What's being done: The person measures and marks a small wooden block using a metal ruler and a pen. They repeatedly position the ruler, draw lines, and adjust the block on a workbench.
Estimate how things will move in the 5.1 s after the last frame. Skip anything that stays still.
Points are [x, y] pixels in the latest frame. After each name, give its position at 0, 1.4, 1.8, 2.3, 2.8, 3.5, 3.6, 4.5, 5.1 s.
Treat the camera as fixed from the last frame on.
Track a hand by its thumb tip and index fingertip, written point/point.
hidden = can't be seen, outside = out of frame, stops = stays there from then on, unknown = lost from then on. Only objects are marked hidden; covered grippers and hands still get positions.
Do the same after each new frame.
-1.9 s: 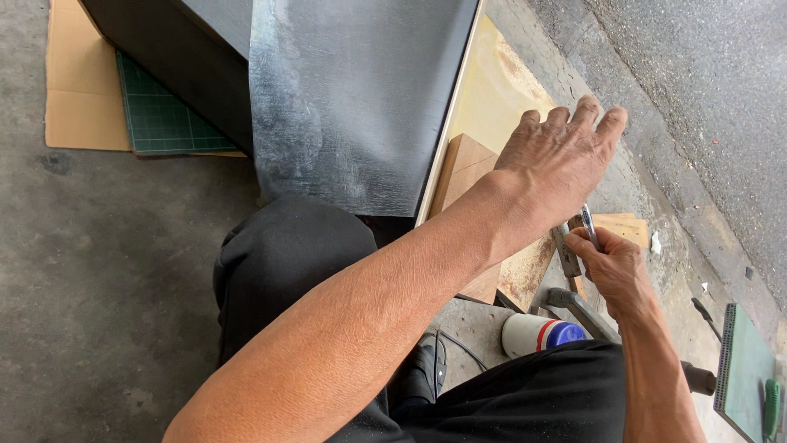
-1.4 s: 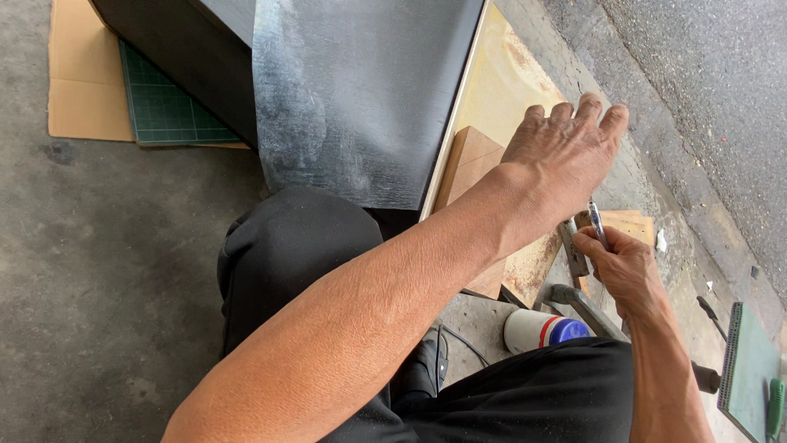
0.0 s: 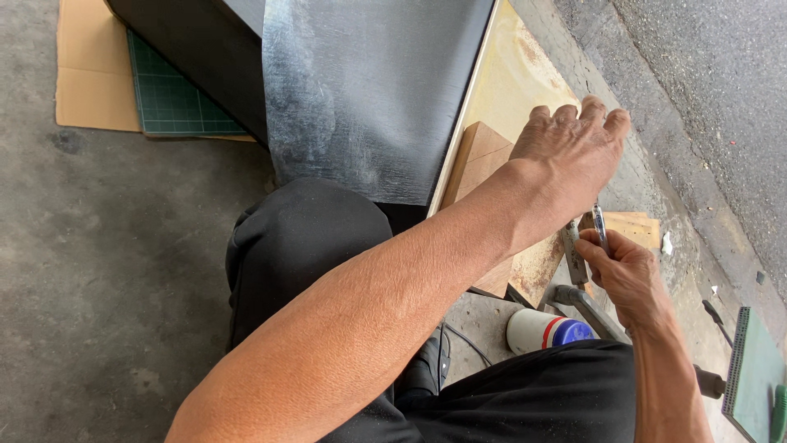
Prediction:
metal ruler: [573, 249] [563, 250] [563, 251] [560, 254] [559, 254] [559, 249] [556, 244] [546, 235] [543, 228]
pen: [601, 231] [591, 241] [591, 242] [591, 247] [590, 247] [589, 249] [588, 247] [582, 253] [582, 251]
left hand: [585, 164]/[619, 110] [583, 162]/[610, 120] [590, 159]/[608, 121] [588, 159]/[609, 121] [591, 161]/[607, 123] [580, 162]/[609, 122] [597, 137]/[617, 104] [534, 168]/[539, 175] [520, 182]/[536, 184]
right hand: [577, 243]/[576, 240] [571, 254]/[566, 251] [570, 258]/[569, 256] [569, 261]/[566, 259] [569, 262]/[565, 258] [569, 261]/[566, 258] [569, 262]/[565, 258] [566, 265]/[561, 264] [566, 261]/[561, 256]

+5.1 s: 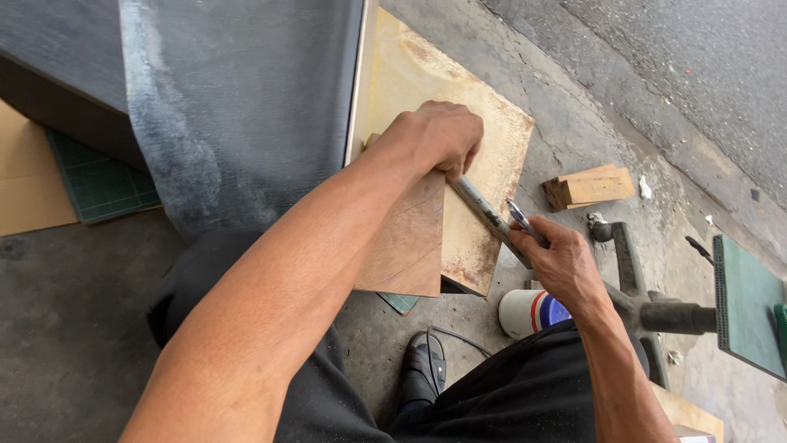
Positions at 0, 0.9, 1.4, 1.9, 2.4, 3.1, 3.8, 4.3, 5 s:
metal ruler: [484, 213] [488, 217] [487, 203] [490, 207] [487, 215] [493, 214] [493, 219] [502, 187] [516, 126]
pen: [526, 225] [437, 297] [430, 289] [426, 288] [541, 245] [546, 245] [611, 249] [564, 268] [521, 233]
left hand: [451, 174]/[466, 172] [451, 184]/[461, 175] [449, 172]/[461, 175] [452, 181]/[464, 183] [455, 177]/[466, 183] [465, 183]/[476, 180] [456, 189]/[464, 188] [464, 177]/[465, 177] [460, 133]/[457, 132]
right hand: [513, 239]/[509, 235] [406, 298]/[434, 239] [399, 298]/[424, 269] [402, 300]/[429, 240] [519, 258]/[526, 248] [526, 252]/[535, 246] [614, 228]/[572, 236] [533, 244]/[531, 242] [489, 220]/[490, 219]

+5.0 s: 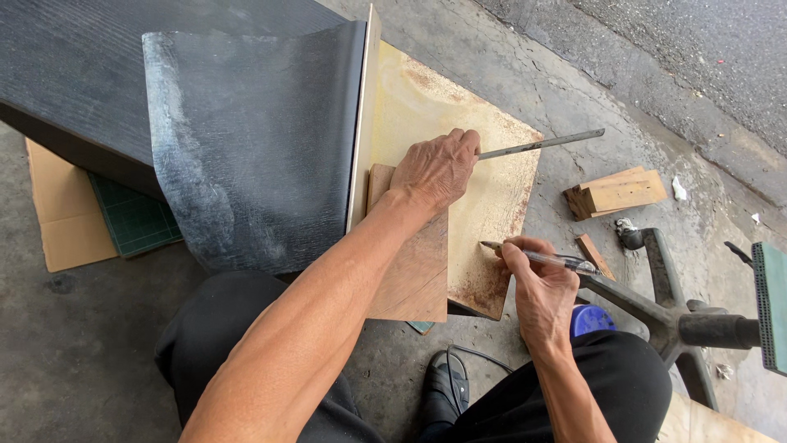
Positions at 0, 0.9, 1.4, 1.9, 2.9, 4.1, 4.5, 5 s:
metal ruler: [529, 146] [537, 180] [524, 201] [501, 231] stops
pen: [540, 257] [553, 234] [554, 249] [555, 251] [552, 244] stops
left hand: [471, 157]/[468, 155] [481, 172]/[473, 176] [475, 185]/[472, 187] [474, 197]/[476, 206] [474, 203]/[478, 196] stops
right hand: [505, 245]/[506, 243] [517, 220]/[515, 218] [515, 234]/[509, 240] [534, 256]/[537, 251] [540, 261]/[538, 259] stops

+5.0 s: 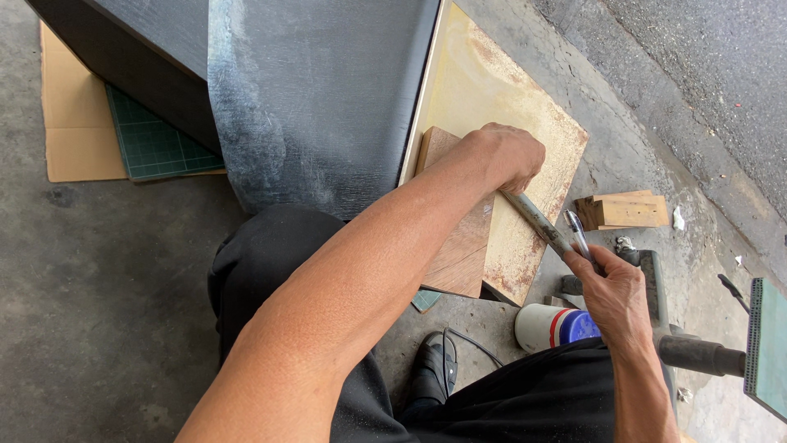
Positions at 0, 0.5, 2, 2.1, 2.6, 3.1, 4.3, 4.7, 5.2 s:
metal ruler: [537, 221] [538, 223] [572, 137] [574, 139] [559, 205] [526, 246] [530, 235] [530, 234] [535, 245]
pen: [582, 240] [581, 240] [594, 248] [591, 245] [634, 263] [567, 272] [572, 260] [571, 260] [656, 285]
left hand: [512, 184]/[515, 181] [513, 184]/[517, 183] [524, 139]/[518, 146] [523, 140]/[515, 146] [520, 180]/[512, 184] [501, 206]/[501, 208] [507, 192]/[514, 195] [506, 196]/[515, 199] [505, 202]/[512, 200]
right hand: [567, 254]/[563, 258] [569, 255]/[563, 261] [555, 230]/[561, 228] [553, 227]/[559, 225] [602, 245]/[582, 254] [551, 280]/[549, 278] [558, 272]/[562, 289] [559, 270]/[565, 290] [636, 278]/[613, 287]

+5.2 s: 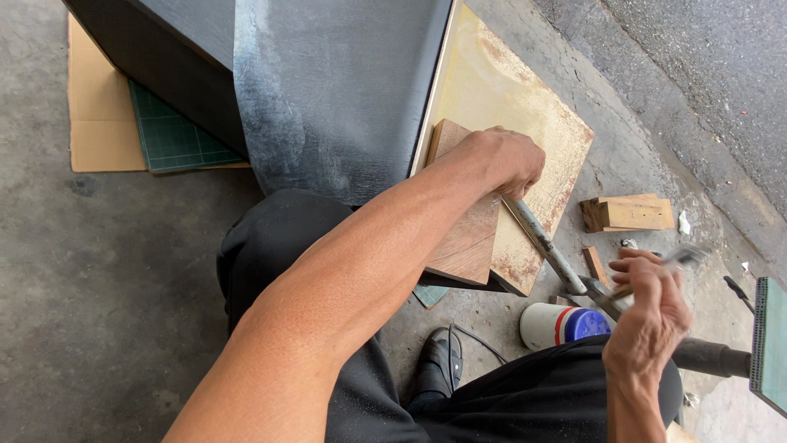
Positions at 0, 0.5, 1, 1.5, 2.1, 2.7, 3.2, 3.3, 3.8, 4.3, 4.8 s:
metal ruler: [540, 239] [578, 178] [577, 176] [576, 177] [566, 210] [523, 258] [520, 261] [520, 261] [520, 262] [521, 266] [523, 268]
pen: [658, 273] [578, 271] [574, 274] [576, 273] [590, 282] [562, 285] [554, 284] [553, 282] [553, 287] [554, 290] [559, 293]
left hand: [511, 196]/[517, 195] [527, 163]/[519, 167] [526, 163]/[517, 164] [527, 165]/[517, 164] [531, 180]/[516, 182] [504, 227]/[500, 215] [498, 227]/[505, 208] [499, 229]/[509, 208] [497, 226]/[514, 202] [489, 222]/[516, 205] [495, 238]/[517, 213]
right hand: [638, 267]/[616, 276] [551, 249]/[554, 238] [545, 248]/[540, 244] [549, 247]/[544, 240] [552, 258]/[544, 257] [544, 297]/[542, 308] [538, 295]/[540, 308] [537, 295]/[537, 304] [538, 298]/[541, 313] [541, 303]/[535, 306] [548, 305]/[542, 308]

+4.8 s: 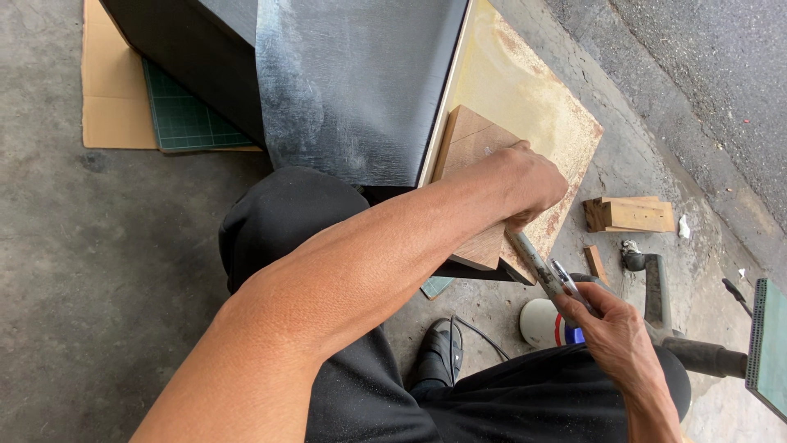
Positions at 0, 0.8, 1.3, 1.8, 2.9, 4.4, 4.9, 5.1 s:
metal ruler: [535, 261] [539, 264] [536, 263] [542, 257] [574, 230] [577, 152] [569, 152] [552, 103]
pen: [571, 285] [571, 287] [570, 287] [576, 276] [646, 279] [585, 263] [588, 267] [628, 282]
left hand: [508, 230]/[531, 207] [512, 233]/[544, 201] [509, 231]/[540, 203] [512, 212]/[530, 206] [528, 198]/[528, 198] [525, 151]/[519, 153] [518, 152]/[514, 150] [512, 133]/[503, 134]
right hand: [560, 297]/[553, 300] [561, 298]/[555, 296] [561, 300]/[558, 308] [565, 288]/[563, 295] [630, 279]/[623, 286] [557, 248]/[554, 244] [555, 255]/[552, 248] [600, 249]/[595, 233]

